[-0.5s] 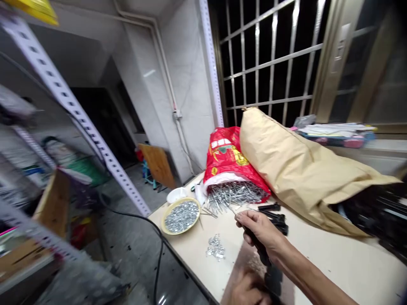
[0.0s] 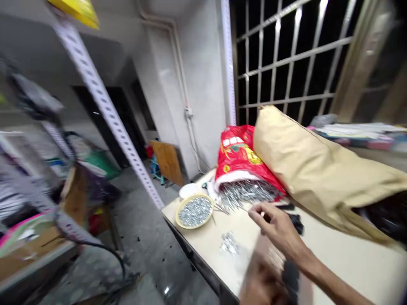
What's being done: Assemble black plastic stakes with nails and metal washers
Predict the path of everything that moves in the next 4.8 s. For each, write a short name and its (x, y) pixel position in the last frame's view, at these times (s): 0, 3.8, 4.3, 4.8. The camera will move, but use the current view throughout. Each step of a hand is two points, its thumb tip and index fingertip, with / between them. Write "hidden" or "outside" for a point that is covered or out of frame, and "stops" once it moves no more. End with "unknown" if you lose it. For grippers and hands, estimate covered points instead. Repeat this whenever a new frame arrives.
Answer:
black plastic stake with nail: (267, 219) hidden hidden (272, 234)

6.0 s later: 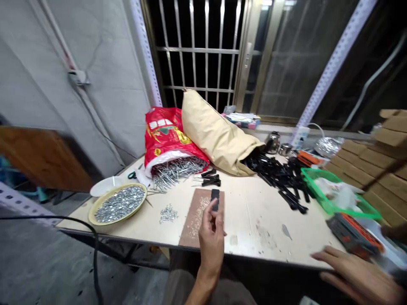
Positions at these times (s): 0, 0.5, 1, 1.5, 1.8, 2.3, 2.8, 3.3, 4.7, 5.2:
black plastic stake with nail: (212, 183) (209, 178) (212, 184) (222, 195) (211, 193) (214, 191) (218, 192) (225, 195) (233, 199) (240, 199)
left hand: (221, 213)/(215, 200) (166, 206)/(168, 203) (163, 210)/(166, 206) (167, 208)/(169, 210) (183, 197)/(184, 200) (194, 192)/(193, 193) (197, 191)/(196, 194) (202, 193)/(201, 197) (213, 196)/(213, 200) (204, 199)/(202, 195)
right hand: (297, 249)/(290, 244) (199, 183)/(200, 186) (211, 191)/(207, 189) (221, 203)/(216, 198) (207, 199)/(200, 195) (205, 197)/(199, 194) (207, 197)/(203, 196) (210, 198)/(210, 201) (218, 201)/(216, 202) (224, 202)/(224, 208)

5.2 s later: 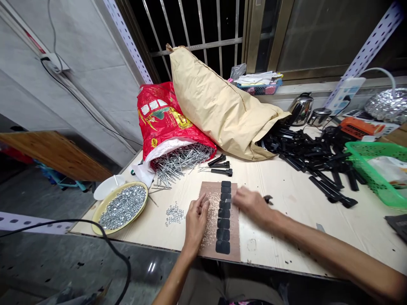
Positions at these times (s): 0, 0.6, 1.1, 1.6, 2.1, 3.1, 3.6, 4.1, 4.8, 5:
black plastic stake with nail: (256, 200) (254, 198) (255, 211) (283, 203) (254, 212) (299, 218) stops
black plastic stake with nail: (221, 171) (221, 171) (221, 171) (221, 171) (221, 171) (229, 172) (242, 187) (235, 196) (230, 199) (225, 201)
left hand: (209, 201)/(207, 193) (207, 201)/(205, 193) (208, 201)/(206, 193) (208, 202)/(206, 193) (207, 203)/(206, 194) (165, 211)/(170, 205) (174, 207)/(179, 208) (173, 208)/(176, 210) (181, 200)/(183, 202) (191, 193)/(193, 196)
right hand: (234, 201)/(235, 206) (235, 205)/(235, 211) (234, 215)/(236, 219) (264, 204)/(262, 206) (232, 208)/(233, 212) (217, 174)/(218, 175) (226, 188)/(223, 186) (219, 196)/(215, 194) (215, 199)/(211, 197) (209, 199)/(203, 196)

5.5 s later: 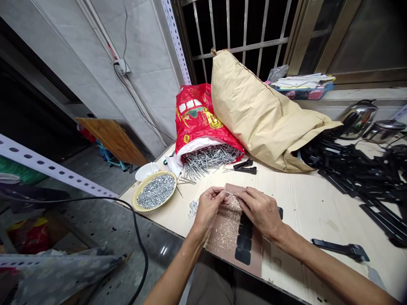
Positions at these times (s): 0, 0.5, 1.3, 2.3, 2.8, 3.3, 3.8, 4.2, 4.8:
black plastic stake with nail: (261, 205) (269, 205) (270, 206) (275, 202) (273, 207) (274, 211) (273, 214) (289, 207) (285, 220)
left hand: (228, 192)/(226, 191) (234, 193)/(233, 196) (236, 193)/(234, 196) (241, 196)/(237, 199) (242, 194)/(239, 198) (244, 196)/(240, 199) (246, 198)/(243, 202) (238, 197)/(234, 189) (235, 199)/(233, 189)
right hand: (240, 199)/(237, 197) (246, 199)/(245, 201) (245, 199)/(245, 202) (249, 199)/(248, 202) (247, 200)/(249, 201) (248, 201)/(249, 202) (249, 204)/(247, 204) (266, 195)/(263, 196) (261, 216)/(260, 223)

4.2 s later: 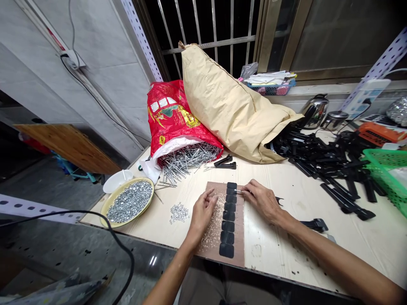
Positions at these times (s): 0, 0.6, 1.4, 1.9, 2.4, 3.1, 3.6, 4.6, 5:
black plastic stake with nail: (264, 197) (259, 212) (288, 211) (302, 215) stops
black plastic stake with nail: (223, 160) (223, 160) (223, 160) (220, 158) (229, 170) (235, 197) (239, 197) stops
left hand: (218, 196)/(215, 188) (215, 198)/(213, 189) (214, 198)/(212, 189) (196, 201)/(198, 194) (179, 205)/(182, 208) (201, 192)/(202, 193) (205, 192)/(204, 192) (212, 192)/(212, 193) (213, 192)/(213, 195)
right hand: (244, 190)/(242, 191) (240, 210)/(240, 217) (263, 210)/(266, 215) (213, 167)/(212, 169) (219, 173)/(213, 171) (216, 197)/(209, 194) (219, 196)/(214, 195) (222, 195)/(223, 196) (221, 195)/(223, 197)

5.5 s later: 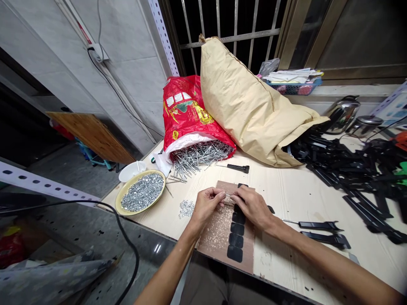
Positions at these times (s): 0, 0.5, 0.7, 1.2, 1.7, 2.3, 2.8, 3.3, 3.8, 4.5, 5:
black plastic stake with nail: (254, 204) (278, 197) (273, 229) (278, 194) (275, 226) (296, 205) stops
black plastic stake with nail: (238, 168) (238, 168) (238, 168) (238, 168) (238, 168) (238, 167) (250, 177) (253, 191) (246, 201) (249, 201) (253, 201)
left hand: (227, 194)/(226, 195) (223, 196)/(223, 189) (224, 197)/(224, 191) (224, 195)/(224, 191) (223, 196)/(224, 191) (198, 199)/(201, 193) (183, 204)/(186, 203) (186, 202)/(189, 204) (196, 193)/(197, 196) (214, 189)/(213, 188) (221, 189)/(221, 189)
right hand: (234, 197)/(233, 199) (256, 194)/(255, 196) (252, 220)/(249, 226) (252, 203)/(252, 209) (252, 228)/(253, 233) (225, 169)/(225, 168) (233, 172)/(230, 170) (236, 191)/(229, 185) (228, 198)/(221, 194) (227, 194)/(223, 191) (232, 193)/(232, 193)

